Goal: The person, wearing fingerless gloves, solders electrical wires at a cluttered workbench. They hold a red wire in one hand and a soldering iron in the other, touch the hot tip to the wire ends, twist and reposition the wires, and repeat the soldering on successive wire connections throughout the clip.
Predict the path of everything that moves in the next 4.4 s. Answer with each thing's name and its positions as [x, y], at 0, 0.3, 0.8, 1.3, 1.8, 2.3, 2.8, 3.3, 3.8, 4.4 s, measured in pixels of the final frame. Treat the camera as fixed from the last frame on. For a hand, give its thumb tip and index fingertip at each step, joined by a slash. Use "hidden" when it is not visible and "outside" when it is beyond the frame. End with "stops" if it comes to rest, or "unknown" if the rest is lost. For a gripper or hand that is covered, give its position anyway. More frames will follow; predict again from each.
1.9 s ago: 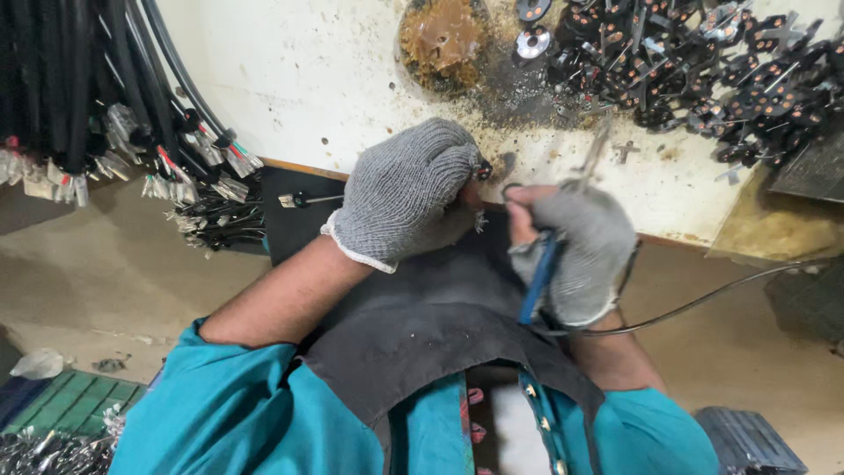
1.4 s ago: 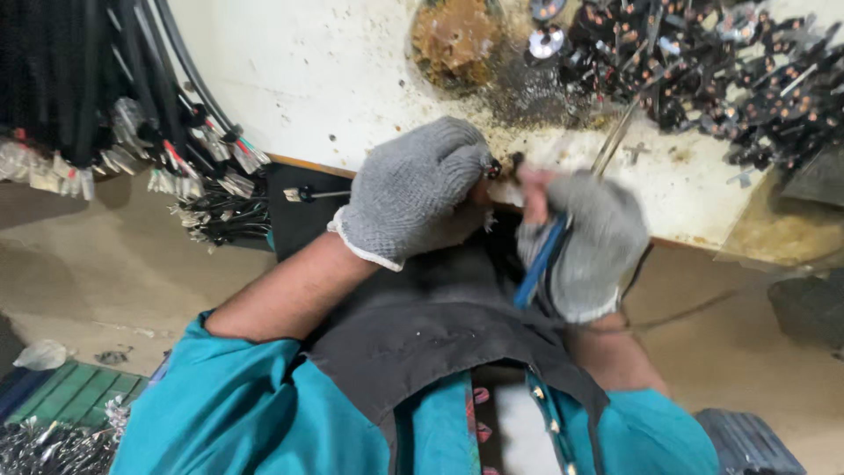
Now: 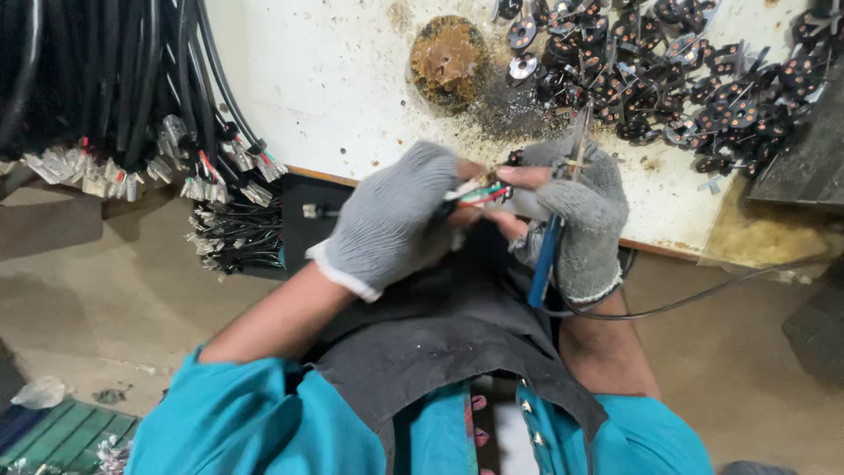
blue-handled soldering iron: [554, 231] [587, 209] [539, 223] [545, 216] [611, 246] [595, 254] [581, 249] [583, 251] [577, 236] [570, 229]
black cable with colored wires: [455, 201] [487, 112] hidden hidden hidden hidden hidden hidden hidden hidden
black cable with colored wires: hidden hidden hidden [197, 50] [466, 246] [466, 243] [452, 236] [452, 228] [450, 243] [368, 113]
round black socket with copper contacts: [502, 191] [565, 51] hidden hidden hidden hidden hidden hidden hidden hidden
round black socket with copper contacts: [514, 160] [514, 160] [496, 173] stops
left hand: [465, 219]/[464, 183] [422, 111]/[406, 103] [392, 184]/[380, 171] [193, 69]/[168, 63] [420, 273]/[432, 250] [491, 256]/[477, 231] [474, 241]/[468, 233] [470, 241]/[467, 229] [466, 253]/[457, 239] [407, 109]/[384, 103]
right hand: [487, 199]/[506, 168] [502, 196]/[537, 157] [498, 191]/[514, 184] [489, 193]/[513, 172] [527, 241]/[537, 214] [510, 239]/[513, 228] [496, 237]/[488, 223] [508, 247]/[513, 239] [501, 229]/[512, 222] [522, 183]/[532, 184]

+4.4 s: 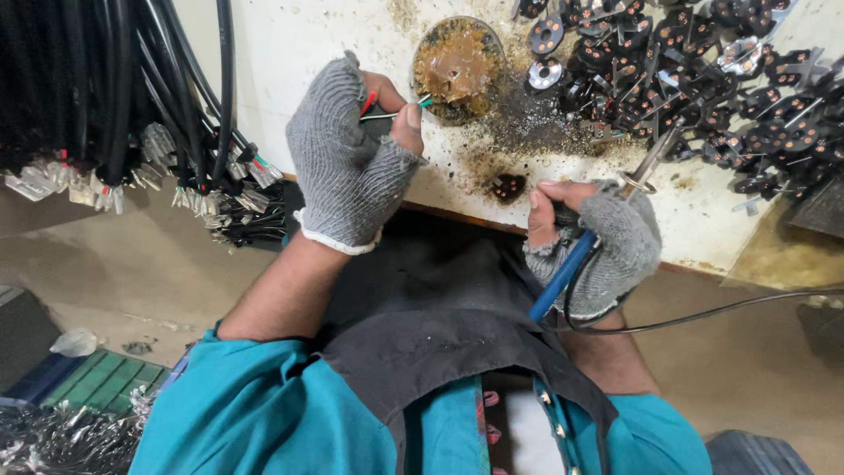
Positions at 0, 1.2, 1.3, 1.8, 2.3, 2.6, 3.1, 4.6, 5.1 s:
blue-handled soldering iron: [587, 241] [560, 271] [554, 277] [541, 280] [540, 281] [550, 285] [536, 288] [575, 230] [576, 226]
black cable with colored wires: [369, 112] [464, 188] [469, 189] [475, 194] [481, 193] [479, 195] [483, 199] [485, 196] [472, 205]
left hand: [413, 107]/[387, 101] [471, 213]/[464, 182] [472, 215]/[465, 182] [476, 208]/[474, 181] [483, 208]/[487, 176] [486, 206]/[487, 175] [489, 206]/[485, 179] [483, 213]/[488, 177] [481, 226]/[481, 191]
right hand: [539, 187]/[549, 190] [517, 268]/[539, 230] [513, 267]/[530, 246] [512, 266]/[519, 239] [518, 261]/[521, 239] [520, 266]/[529, 246] [510, 271]/[517, 265] [528, 198]/[537, 188] [498, 212]/[516, 208]

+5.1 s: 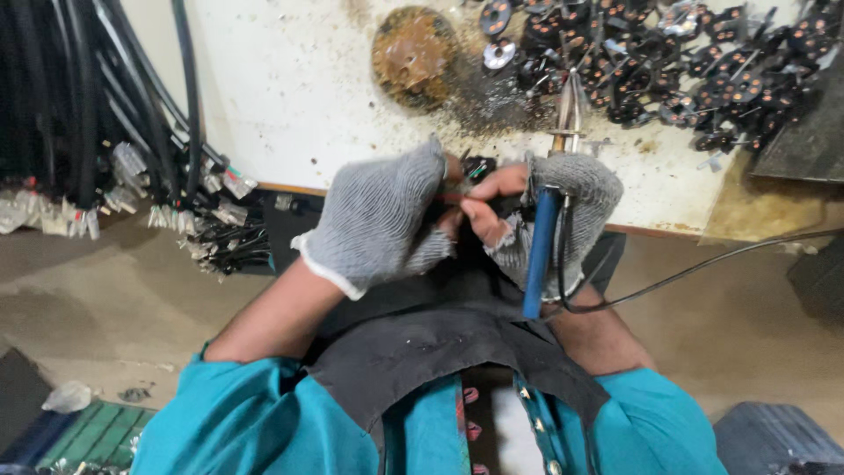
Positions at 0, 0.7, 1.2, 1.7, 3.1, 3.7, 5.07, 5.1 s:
blue-handled soldering iron: [549, 205] [558, 205] [569, 254] [573, 215] [522, 213] [520, 218] [514, 269] [515, 269]
black cable with colored wires: [446, 195] [449, 207] [436, 242] [319, 96] [448, 179] stops
round black socket with copper contacts: [477, 168] [471, 149] [451, 166] outside [456, 170] stops
left hand: [457, 214]/[452, 180] [444, 219]/[449, 207] [457, 247]/[438, 243] [366, 93]/[346, 98] [437, 187]/[428, 181] [447, 183]/[433, 175] [450, 198]/[442, 168] [450, 199]/[441, 169]
right hand: [473, 201]/[489, 195] [479, 219]/[493, 211] [515, 240]/[510, 227] [505, 182]/[516, 187] [465, 190]/[482, 162] [468, 205]/[481, 160] [483, 253]/[485, 230] [483, 254]/[484, 230]

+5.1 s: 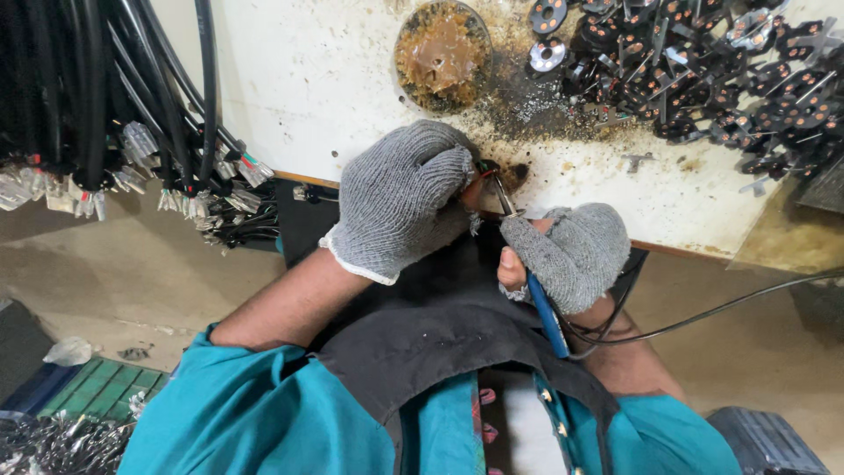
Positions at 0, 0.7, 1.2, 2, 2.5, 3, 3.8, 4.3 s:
blue-handled soldering iron: [531, 274] [523, 281] [532, 280] [700, 194] [596, 270] [579, 223] [585, 242] [552, 222]
black cable with colored wires: [476, 173] [476, 176] [477, 176] [480, 167] [479, 168] [477, 171] [485, 181] [454, 60]
round black socket with copper contacts: [488, 168] [487, 169] [488, 168] [491, 166] [490, 167] [490, 168] [514, 180] hidden
round black socket with copper contacts: hidden hidden hidden hidden hidden [525, 172] [526, 146] [526, 146]
left hand: [473, 199]/[469, 169] [479, 190]/[467, 172] [478, 194]/[470, 171] [475, 189]/[464, 175] [476, 183]/[464, 170] [474, 187]/[466, 169] [483, 198]/[471, 184] [450, 72]/outside
right hand: [499, 255]/[504, 232] [494, 241]/[508, 275] [506, 256]/[516, 259] [635, 117]/[707, 124] [553, 244]/[572, 255] [530, 171]/[538, 174] [558, 203]/[548, 170] [540, 152]/[555, 168]

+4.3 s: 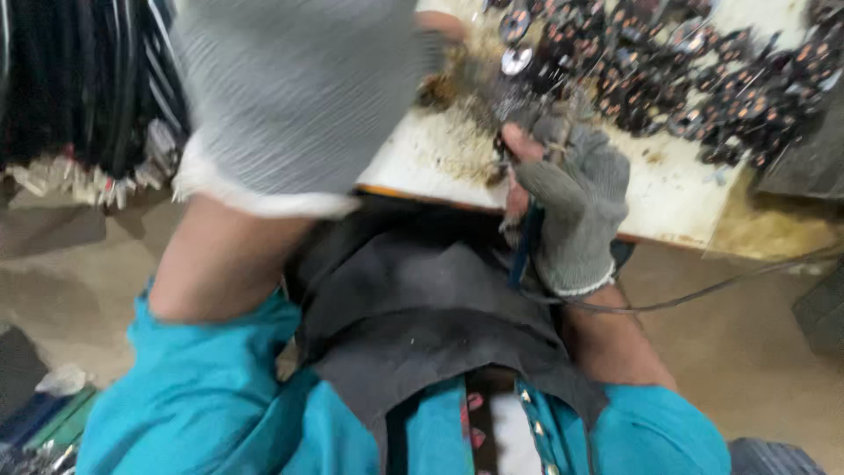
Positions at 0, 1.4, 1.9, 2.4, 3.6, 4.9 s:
blue-handled soldering iron: [534, 218] [534, 220] [519, 234] [568, 259] [585, 250] [571, 244]
black cable with colored wires: hidden [158, 24] [168, 34] [455, 247] [443, 233] [464, 235]
round black socket with copper contacts: [505, 145] [505, 145] [473, 168] stops
left hand: [430, 66]/outside [190, 75]/[135, 31] [199, 78]/[165, 47] [438, 294]/[441, 244] [457, 235]/[457, 226] [458, 233]/[451, 241]
right hand: [520, 153]/[535, 168] [507, 173]/[504, 151] [488, 197]/[494, 190] [499, 260]/[495, 243] [478, 226]/[471, 215] [501, 243]/[508, 237]

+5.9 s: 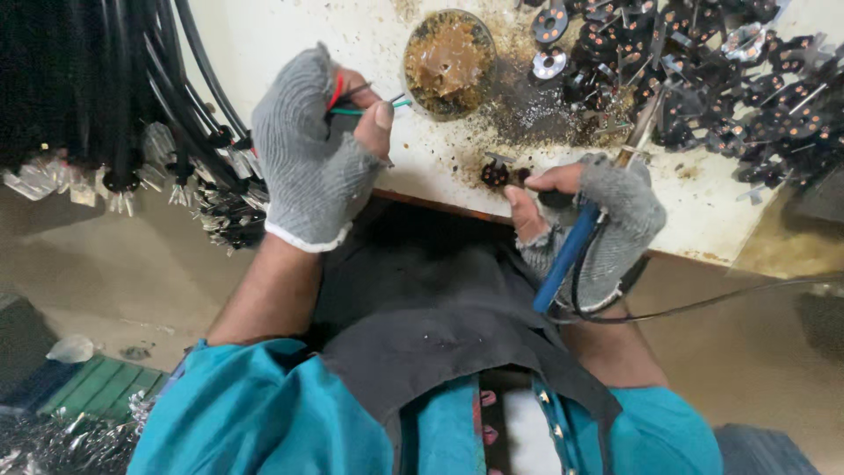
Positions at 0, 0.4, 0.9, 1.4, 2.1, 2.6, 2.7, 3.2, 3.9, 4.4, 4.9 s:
blue-handled soldering iron: [588, 218] [548, 225] [601, 247] [544, 279] [525, 285] [541, 280] [546, 280] [528, 284] [542, 280] [583, 203] [590, 211]
black cable with colored wires: [335, 106] [355, 106] [447, 187] [457, 184] [463, 189] [465, 185] [466, 183] [467, 190] [469, 183] [471, 177] [462, 190]
round black socket with copper contacts: [496, 173] [496, 173] [496, 173] [496, 173] [496, 173] [496, 173] [496, 173] [496, 173] [496, 173] [490, 165] [492, 154]
left hand: [392, 108]/[364, 109] [405, 102]/[375, 109] [460, 206]/[458, 186] [472, 207]/[458, 179] [465, 206]/[460, 175] [467, 206]/[462, 172] [468, 205]/[461, 170] [471, 213]/[462, 175] [471, 199]/[466, 171] [481, 189]/[468, 168] [483, 208]/[480, 171]
right hand: [513, 185]/[541, 191] [486, 192]/[523, 180] [564, 270]/[556, 217] [511, 266]/[526, 235] [496, 237]/[503, 275] [519, 230]/[533, 245] [507, 266]/[522, 243] [513, 234]/[515, 257] [510, 242]/[532, 228] [509, 193]/[553, 168] [502, 192]/[522, 192]

